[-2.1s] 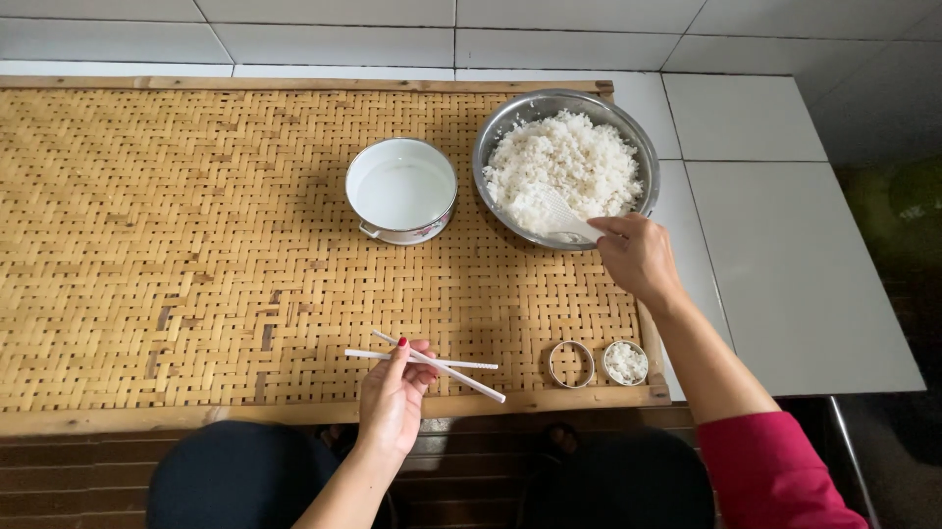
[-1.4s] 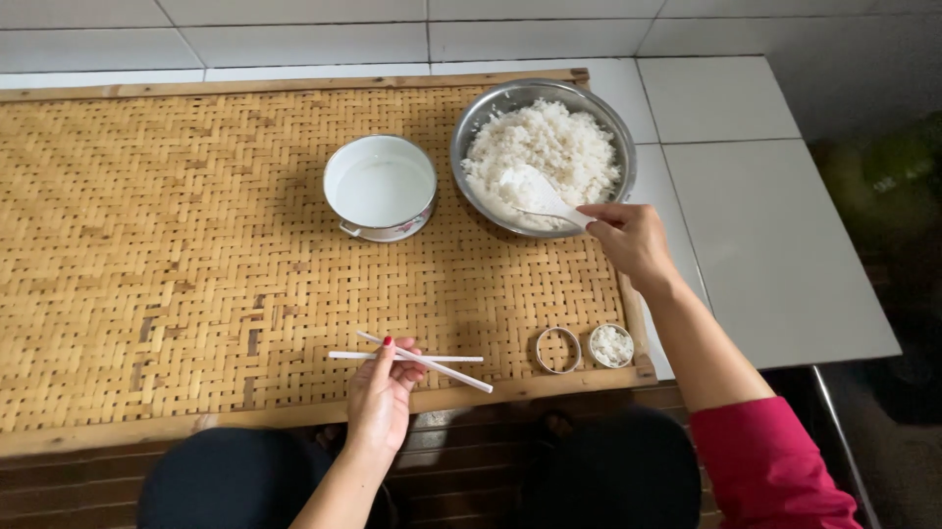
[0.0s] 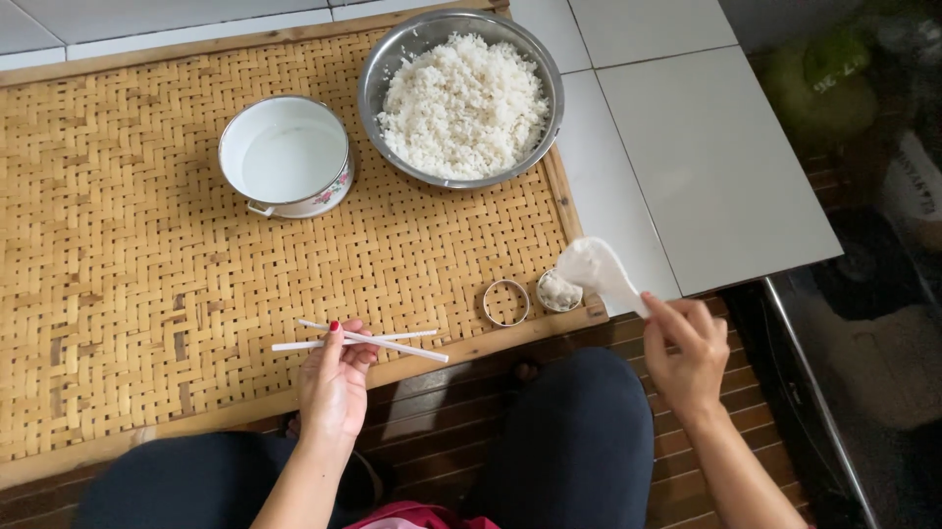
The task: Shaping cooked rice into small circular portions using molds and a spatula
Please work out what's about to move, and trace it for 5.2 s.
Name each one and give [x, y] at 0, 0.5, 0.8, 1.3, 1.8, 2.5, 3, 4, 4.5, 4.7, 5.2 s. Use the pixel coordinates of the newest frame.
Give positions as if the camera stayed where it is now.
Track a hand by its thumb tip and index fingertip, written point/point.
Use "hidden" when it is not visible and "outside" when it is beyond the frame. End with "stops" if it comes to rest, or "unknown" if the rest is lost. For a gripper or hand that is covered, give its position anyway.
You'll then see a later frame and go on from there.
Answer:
white plastic rice paddle: [606, 275] [460, 129] [466, 139] stops
white chopstick: [355, 341] [372, 313] [405, 303] [483, 332] [486, 303] [488, 301] [486, 302] [485, 307] stops
white chopstick: [374, 339] [393, 307] [425, 301] [536, 319] [649, 314] [625, 311] [622, 304] [624, 323] [625, 318] [637, 321] [607, 308]
left hand: [336, 328]/[357, 324] [350, 300]/[370, 289] [381, 286]/[400, 281] [471, 287]/[495, 291] [489, 293]/[507, 292] [494, 293]/[508, 296] [490, 294]/[505, 295] [493, 299]/[507, 302] stops
right hand: [656, 319]/[645, 296] [495, 153]/[483, 136] [513, 212]/[473, 200] [581, 373]/[565, 359] [690, 310]/[659, 312] [663, 307]/[635, 311] [668, 305]/[639, 303] [662, 318]/[635, 323] [668, 313]/[641, 317] [685, 317]/[658, 321] [645, 301]/[619, 307]

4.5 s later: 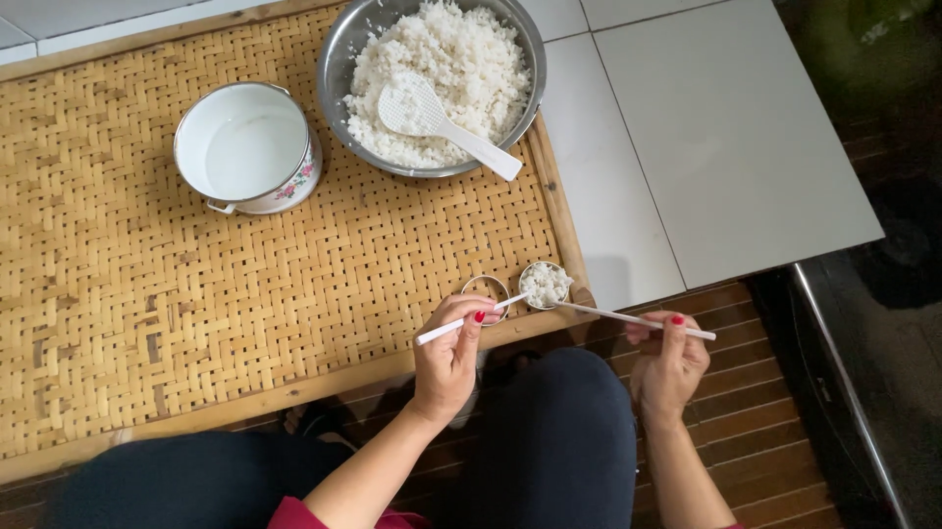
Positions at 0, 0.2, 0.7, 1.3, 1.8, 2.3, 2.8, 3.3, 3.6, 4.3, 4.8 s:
white chopstick: [471, 317] [472, 319] [466, 321] [464, 326] [467, 330] [461, 330] stops
white chopstick: [636, 319] [649, 323] [615, 309] [615, 306] [634, 318] [638, 308] [637, 306] [638, 308] [638, 302] [628, 297] [636, 303]
left hand: [477, 309]/[495, 311] [478, 310]/[493, 313] [473, 311]/[490, 313] [472, 317]/[490, 319] [473, 320]/[493, 319] [475, 328]/[486, 318] [470, 330]/[481, 318] stops
right hand: [684, 316]/[654, 318] [703, 320]/[672, 323] [658, 304]/[629, 308] [659, 305]/[630, 307] [671, 319]/[643, 318] [669, 315]/[654, 308] [671, 314]/[654, 306] [676, 312]/[658, 307] [676, 307]/[658, 303] [664, 298]/[645, 298] [674, 306]/[654, 302]

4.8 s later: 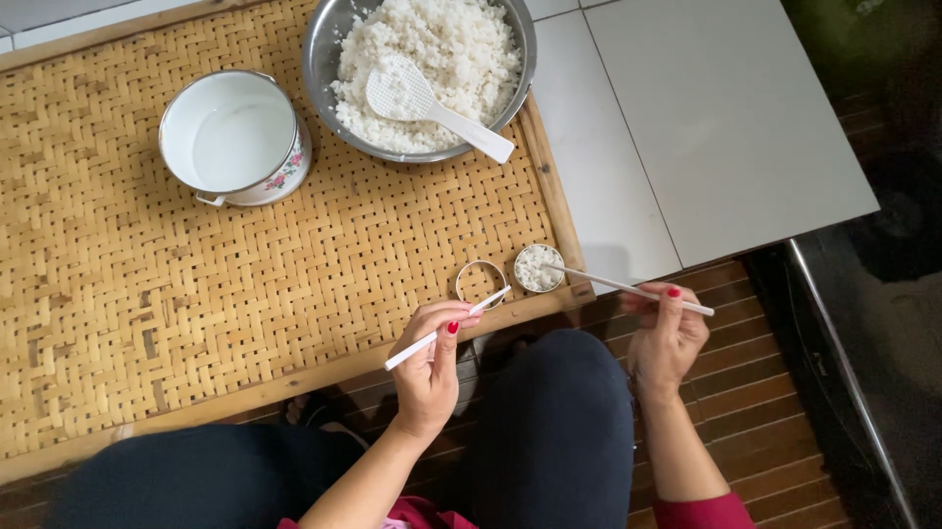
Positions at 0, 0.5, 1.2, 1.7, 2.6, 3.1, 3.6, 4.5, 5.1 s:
white chopstick: [447, 326] [447, 327] [447, 327] [444, 329] [440, 329] [439, 330] [434, 329] [401, 348] [406, 351]
white chopstick: [630, 288] [634, 299] [638, 299] [639, 293] [632, 287] [613, 286] [611, 289] [645, 296] [647, 298]
left hand: [459, 323]/[472, 314] [459, 324]/[471, 311] [452, 315]/[473, 313] [449, 317]/[470, 314] [445, 320]/[465, 315] [442, 319]/[464, 317] [436, 319]/[457, 316] [409, 347]/[423, 331] [414, 348]/[428, 332]
right hand: [669, 290]/[649, 287] [671, 299]/[650, 298] [692, 297]/[661, 300] [693, 292]/[661, 292] [687, 288]/[659, 289] [661, 277]/[634, 284] [662, 283]/[637, 291] [694, 290]/[670, 295] [695, 291]/[673, 298]

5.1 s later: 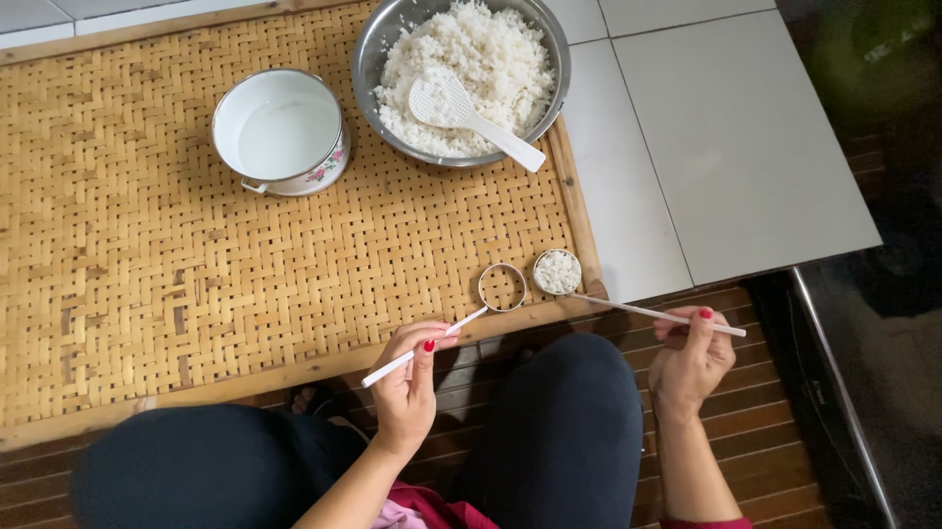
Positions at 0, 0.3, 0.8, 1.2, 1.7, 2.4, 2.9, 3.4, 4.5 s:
white plastic rice paddle: [473, 119] [473, 119] [473, 119] [473, 119] [473, 119] [473, 119] [473, 119] [473, 119] [496, 108]
white chopstick: [425, 345] [440, 338] [437, 334] [420, 332] [416, 328] [421, 327] [415, 350] [341, 305] [318, 252]
white chopstick: [656, 313] [646, 297] [637, 286] [609, 300] [605, 290] [601, 291] [537, 324] [336, 300] [304, 240]
left hand: [433, 343]/[447, 329] [450, 338]/[463, 324] [446, 333]/[459, 319] [423, 325]/[440, 321] [421, 319]/[437, 315] [424, 318]/[442, 316] [439, 341]/[428, 321] [353, 297]/[358, 276] [319, 244]/[333, 220]
right hand: [704, 309]/[682, 314] [686, 292]/[669, 295] [680, 284]/[660, 289] [651, 280]/[624, 297] [650, 277]/[621, 288] [642, 277]/[615, 289] [545, 345]/[535, 335] [495, 156]/[493, 133] [547, 131]/[532, 112]

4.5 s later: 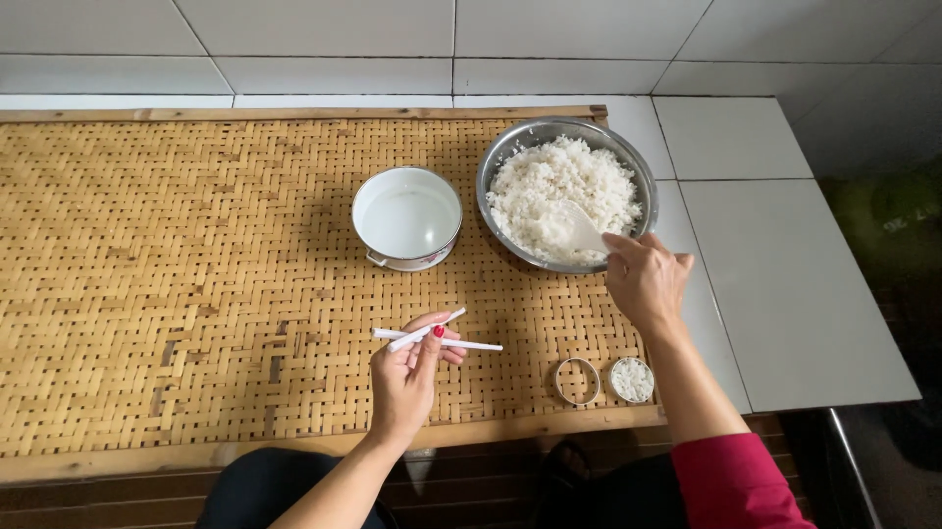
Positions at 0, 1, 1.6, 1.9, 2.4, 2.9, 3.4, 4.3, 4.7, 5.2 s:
white plastic rice paddle: [581, 232] [568, 239] [573, 233] [576, 232] [591, 239] [621, 349] [598, 357] [595, 348] [569, 235] [561, 246]
white chopstick: [437, 341] [435, 338] [434, 336] [438, 337] [440, 336] [477, 380] [509, 392] stops
white chopstick: [427, 329] [424, 326] [424, 325] [428, 326] [433, 325] [470, 373] [507, 388] stops
left hand: [441, 335]/[451, 314] [434, 327]/[449, 311] [435, 327]/[450, 311] [439, 326]/[453, 309] [439, 327]/[453, 308] [482, 372]/[494, 348] [519, 390]/[522, 359] stops
right hand: [622, 255]/[608, 238] [605, 260]/[594, 243] [609, 262]/[602, 243] [607, 262]/[602, 245] [618, 274]/[614, 252] [656, 373]/[642, 348] [628, 374]/[618, 360] [632, 368]/[628, 359] [598, 259]/[586, 240] [587, 362]/[576, 339]

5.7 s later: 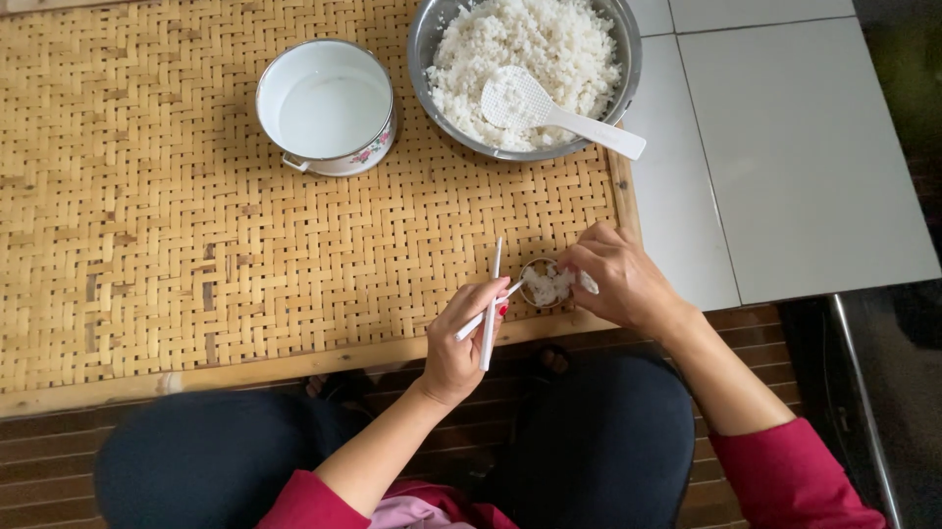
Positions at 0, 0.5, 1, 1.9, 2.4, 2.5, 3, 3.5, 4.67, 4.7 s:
white chopstick: [490, 309] [490, 309] [490, 314] [476, 314] [472, 330] [473, 335] [486, 329] [488, 320] [461, 282] [461, 283]
white chopstick: [492, 304] [490, 304] [490, 310] [476, 309] [481, 333] [480, 333] [655, 265] [616, 262] [610, 280] [607, 281]
left hand: [502, 305]/[508, 276] [504, 307]/[508, 276] [504, 311]/[509, 280] [491, 313]/[493, 281] [498, 317]/[509, 291] [500, 319]/[506, 288] [494, 322]/[507, 304] [501, 314]/[510, 313] [464, 275]/[478, 276] [465, 275]/[478, 276]
right hand: [575, 282]/[570, 269] [600, 239]/[581, 243] [636, 249]/[643, 219] [608, 259]/[617, 229] [518, 291]/[485, 265] [512, 293]/[486, 267] [631, 273]/[621, 269] [594, 271]/[589, 266] [614, 276]/[609, 275] [608, 277]/[604, 276]

